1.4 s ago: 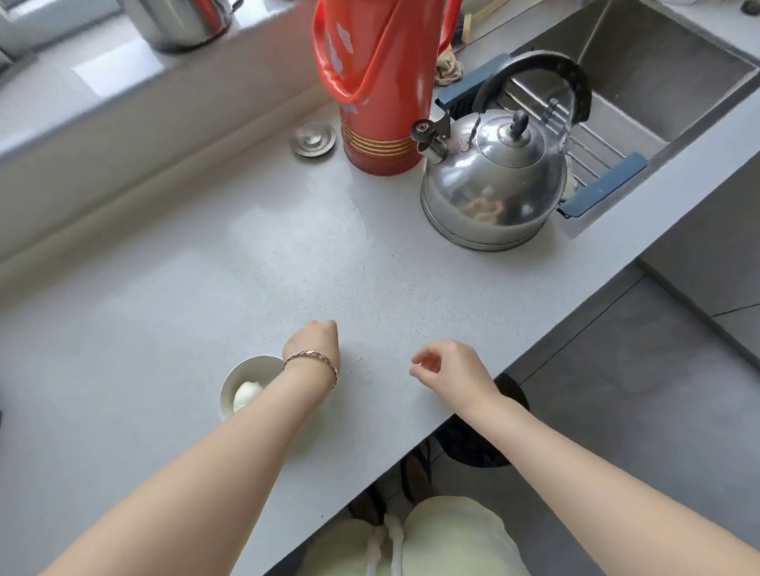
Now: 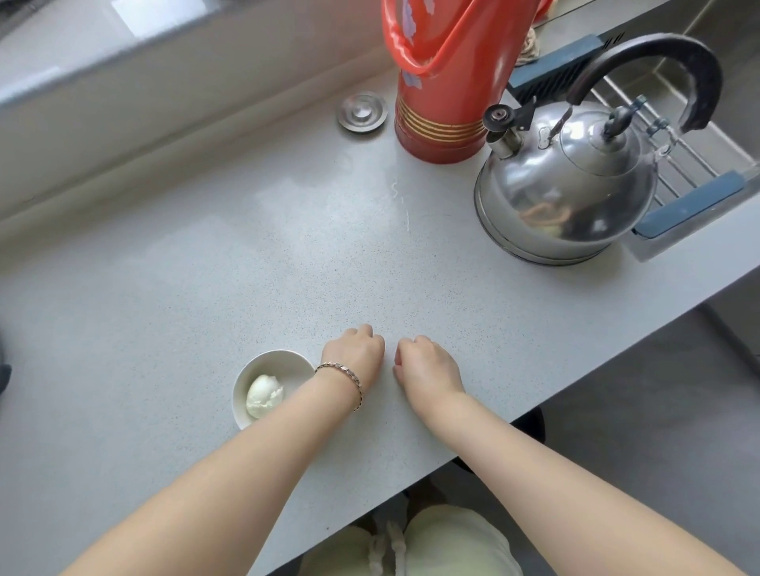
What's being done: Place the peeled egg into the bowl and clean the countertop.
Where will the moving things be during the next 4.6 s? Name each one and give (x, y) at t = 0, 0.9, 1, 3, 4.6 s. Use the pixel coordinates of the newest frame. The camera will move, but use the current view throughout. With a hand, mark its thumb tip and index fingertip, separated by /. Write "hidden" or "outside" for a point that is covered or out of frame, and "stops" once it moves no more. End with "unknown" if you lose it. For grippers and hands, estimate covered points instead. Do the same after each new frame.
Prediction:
tiny eggshell fragments: hidden (425, 375) hidden (555, 456) hidden
left hand: (358, 349)/(367, 344) (399, 373)/(397, 379) (430, 385)/(429, 387) (550, 432)/(571, 429) (575, 420)/(582, 434)
right hand: (406, 361)/(402, 353) (423, 376)/(414, 360) (423, 374)/(410, 365) (566, 438)/(546, 426) (591, 448)/(585, 455)

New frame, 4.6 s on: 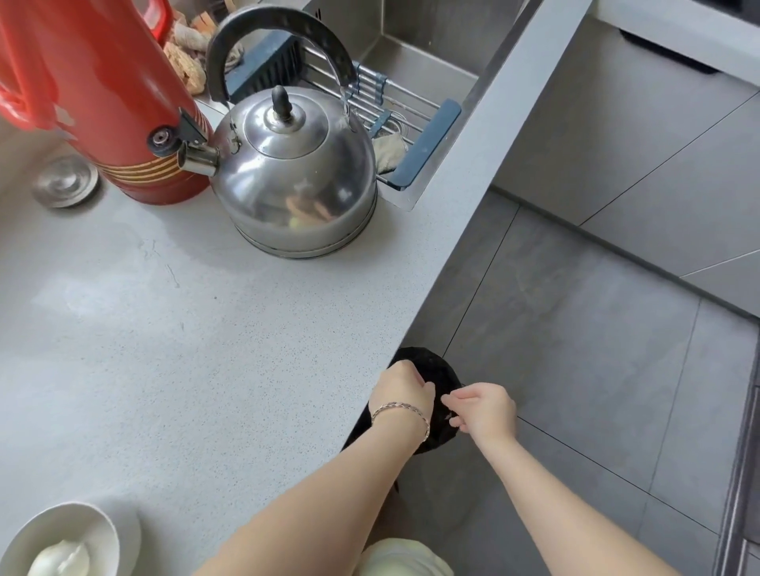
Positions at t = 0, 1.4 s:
right hand: (448, 395)/(447, 404) (445, 340)/(434, 343)

